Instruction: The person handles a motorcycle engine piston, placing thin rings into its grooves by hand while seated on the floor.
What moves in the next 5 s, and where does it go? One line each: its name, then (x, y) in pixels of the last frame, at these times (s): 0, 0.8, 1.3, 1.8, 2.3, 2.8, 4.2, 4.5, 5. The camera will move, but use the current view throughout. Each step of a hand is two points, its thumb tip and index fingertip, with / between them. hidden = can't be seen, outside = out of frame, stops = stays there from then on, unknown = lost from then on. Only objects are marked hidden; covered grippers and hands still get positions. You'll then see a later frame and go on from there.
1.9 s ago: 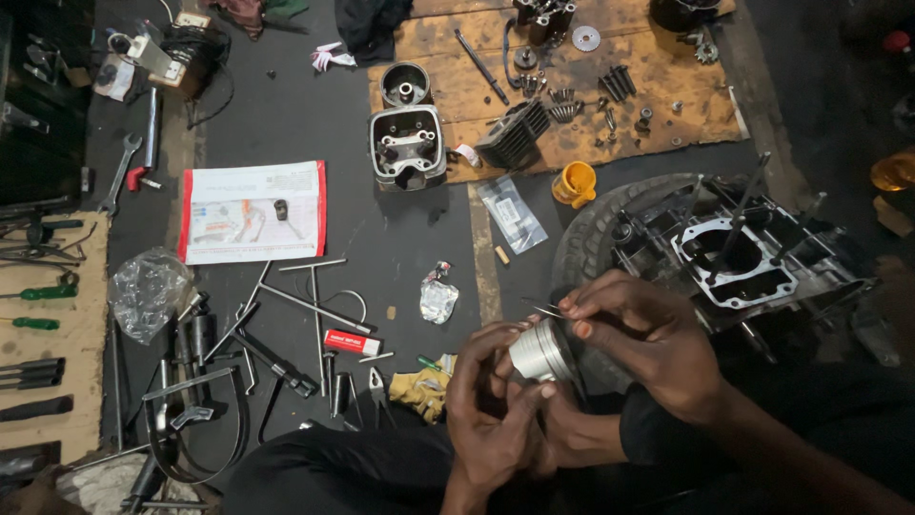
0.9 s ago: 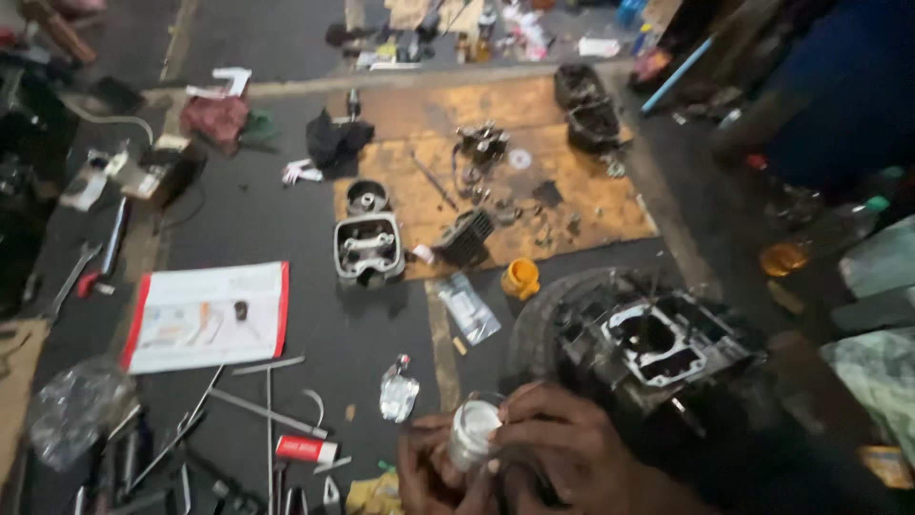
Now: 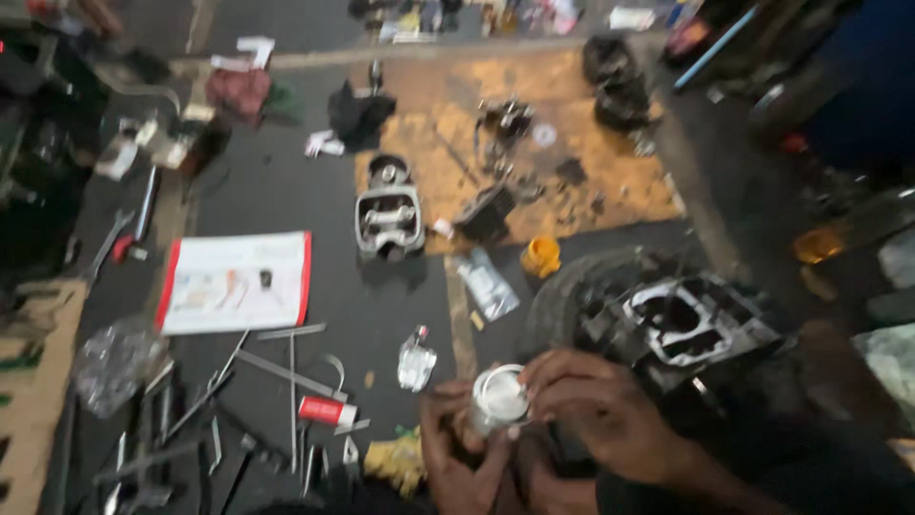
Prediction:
silver engine piston: (499, 398) (502, 406) (500, 407) (502, 406) (503, 407) (501, 409) (464, 383) (459, 383) (465, 372)
left hand: (513, 429)/(468, 401) (522, 434)/(476, 409) (524, 423)/(480, 405) (525, 425)/(480, 405) (528, 426)/(476, 409) (527, 429)/(482, 409) (484, 379)/(458, 344) (472, 379)/(447, 346) (480, 376)/(449, 348)
right hand: (550, 410)/(541, 414) (560, 420)/(540, 425) (563, 406)/(535, 406) (564, 405)/(535, 408) (557, 404)/(541, 409) (561, 406)/(537, 409) outside outside outside

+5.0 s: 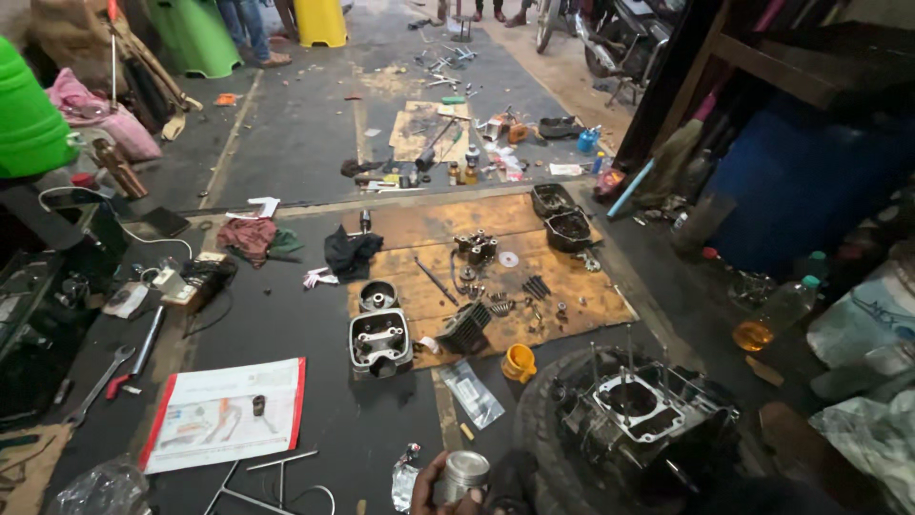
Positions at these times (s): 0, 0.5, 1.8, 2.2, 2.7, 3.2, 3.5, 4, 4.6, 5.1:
silver engine piston: (462, 479) (473, 480) (485, 491) (484, 492) (481, 495) (482, 493) (483, 493) (497, 500) (502, 493) (505, 500)
left hand: (477, 482)/(445, 456) (488, 473)/(464, 444) (473, 465)/(493, 453) (455, 466)/(456, 447) (457, 468)/(449, 452) (455, 472)/(446, 461) (483, 484)/(468, 478) outside/(467, 492) outside/(478, 484) outside/(470, 496)
right hand: (802, 103)/(799, 109) (606, 353)/(592, 334) (518, 489)/(509, 478) (513, 493)/(508, 483) (515, 499)/(508, 485) (513, 498)/(509, 490) (513, 497)/(508, 486) (523, 502)/(519, 489) (533, 502)/(525, 483) (543, 504)/(536, 492)

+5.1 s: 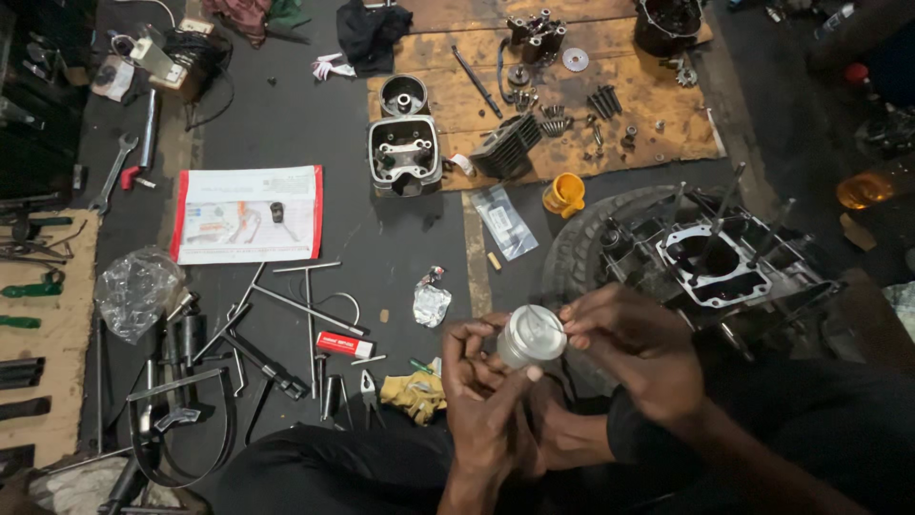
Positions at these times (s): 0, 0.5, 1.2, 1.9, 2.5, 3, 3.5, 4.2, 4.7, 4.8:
right hand: (575, 348)/(570, 336) (582, 349)/(580, 340) (572, 354)/(568, 342) (571, 350)/(565, 336) (573, 352)/(567, 336) (571, 352)/(565, 339) (578, 359)/(555, 349) (562, 378)/(546, 358) (567, 378)/(550, 362) (568, 387)/(551, 365)

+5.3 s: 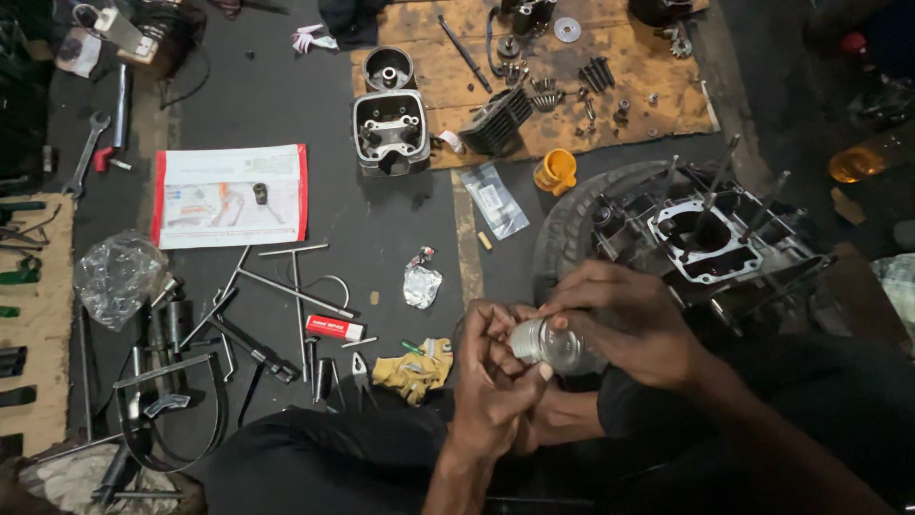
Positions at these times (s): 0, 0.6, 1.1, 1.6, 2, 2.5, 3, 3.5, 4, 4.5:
silver engine piston: (545, 343) (542, 349) (554, 375) (550, 358) (554, 361) (537, 349) (537, 331) (535, 328) (529, 343) (528, 360)
thin piston ring: (563, 345) (557, 349) (555, 376) (551, 358) (560, 363) (543, 349) (542, 329) (537, 327) (532, 343) (534, 360)
left hand: (547, 367)/(512, 328) (541, 373)/(508, 326) (525, 392)/(514, 329) (523, 379)/(508, 321) (531, 382)/(517, 325) (520, 366)/(504, 314) (536, 365)/(512, 296) (526, 348)/(505, 290) (519, 365)/(501, 308) (515, 385)/(502, 326)
right hand: (559, 326)/(551, 307) (561, 334)/(551, 315) (567, 356)/(559, 339) (569, 345)/(559, 330) (565, 343)/(555, 327) (551, 324)/(551, 318) (553, 314)/(552, 308) (553, 312)/(552, 308) (554, 324)/(547, 316) (548, 337)/(556, 341)

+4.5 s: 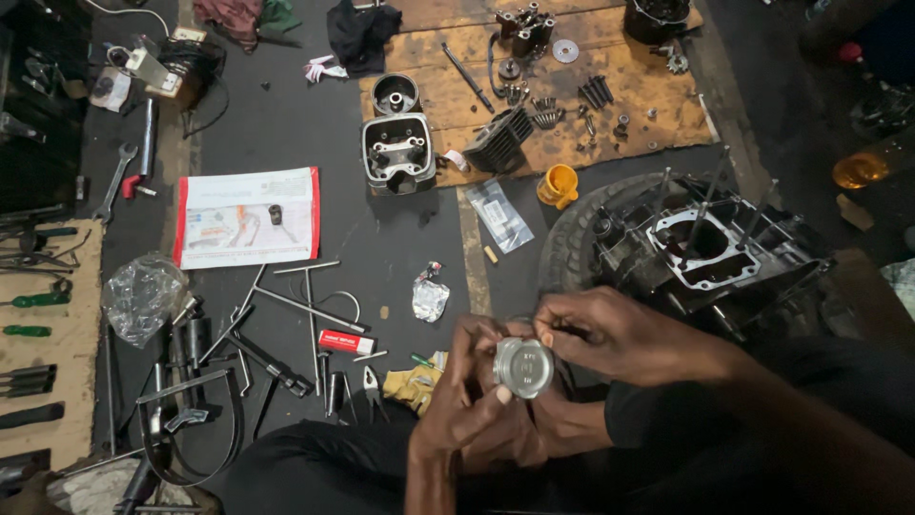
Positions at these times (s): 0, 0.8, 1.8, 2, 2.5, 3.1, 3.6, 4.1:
silver engine piston: (523, 368) (519, 379) (510, 352) (510, 351) (508, 349) (487, 335) (183, 450) (266, 397)
thin piston ring: (529, 368) (527, 380) (522, 348) (522, 349) (520, 347) hidden hidden hidden
left hand: (511, 392)/(498, 335) (503, 417)/(516, 342) (523, 382)/(505, 319) (522, 381)/(503, 320) (525, 379)/(499, 319) (485, 364)/(466, 311) (182, 498)/(191, 418) (251, 426)/(247, 377)
right hand: (542, 345)/(551, 348) (544, 360)/(545, 352) (538, 385)/(515, 328) (539, 385)/(514, 327) (541, 383)/(512, 326) (527, 385)/(510, 303) (461, 380)/(452, 371) (428, 416)/(410, 383)

